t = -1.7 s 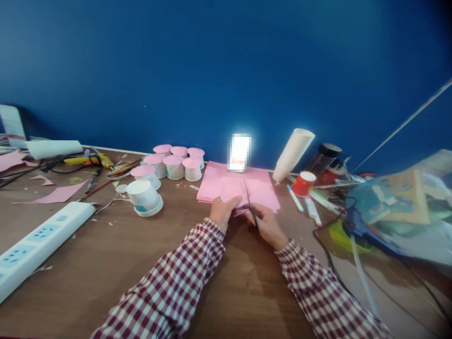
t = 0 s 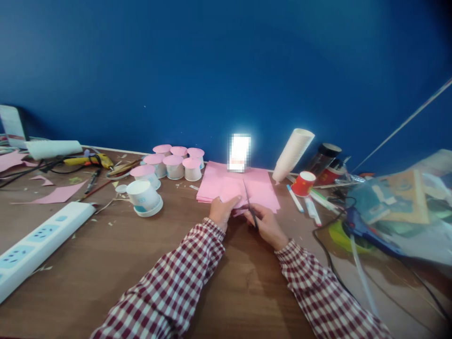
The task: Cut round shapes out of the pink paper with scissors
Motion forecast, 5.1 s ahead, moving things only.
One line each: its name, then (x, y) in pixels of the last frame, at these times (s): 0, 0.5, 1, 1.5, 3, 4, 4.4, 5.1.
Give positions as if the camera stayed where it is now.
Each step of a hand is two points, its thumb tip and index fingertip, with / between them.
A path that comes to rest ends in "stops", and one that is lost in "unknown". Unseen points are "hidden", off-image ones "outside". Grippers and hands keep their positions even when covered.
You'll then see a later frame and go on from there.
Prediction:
left hand: (244, 196)/(239, 195) (243, 196)/(238, 194) (243, 195)/(237, 194) (241, 195)/(236, 193) (235, 192)/(231, 191) (237, 192)/(232, 192) (236, 192)/(232, 192) (241, 195)/(241, 193)
right hand: (244, 213)/(241, 209) (244, 213)/(241, 209) (244, 213)/(241, 209) (246, 209)/(242, 208) (245, 208)/(245, 202) (246, 208)/(255, 202) (249, 205)/(254, 208) (239, 216)/(246, 215)

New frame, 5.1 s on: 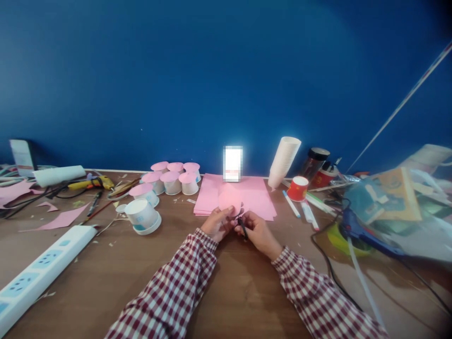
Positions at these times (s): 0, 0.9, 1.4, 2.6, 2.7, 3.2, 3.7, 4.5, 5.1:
round pink paper cutout: (228, 202) (219, 196) (223, 198) stops
left hand: (235, 206)/(236, 204) (226, 200)/(222, 201) (232, 203)/(227, 204) stops
right hand: (235, 227)/(242, 225) (238, 222)/(239, 209) (235, 223)/(238, 212) (236, 223)/(234, 214) stops

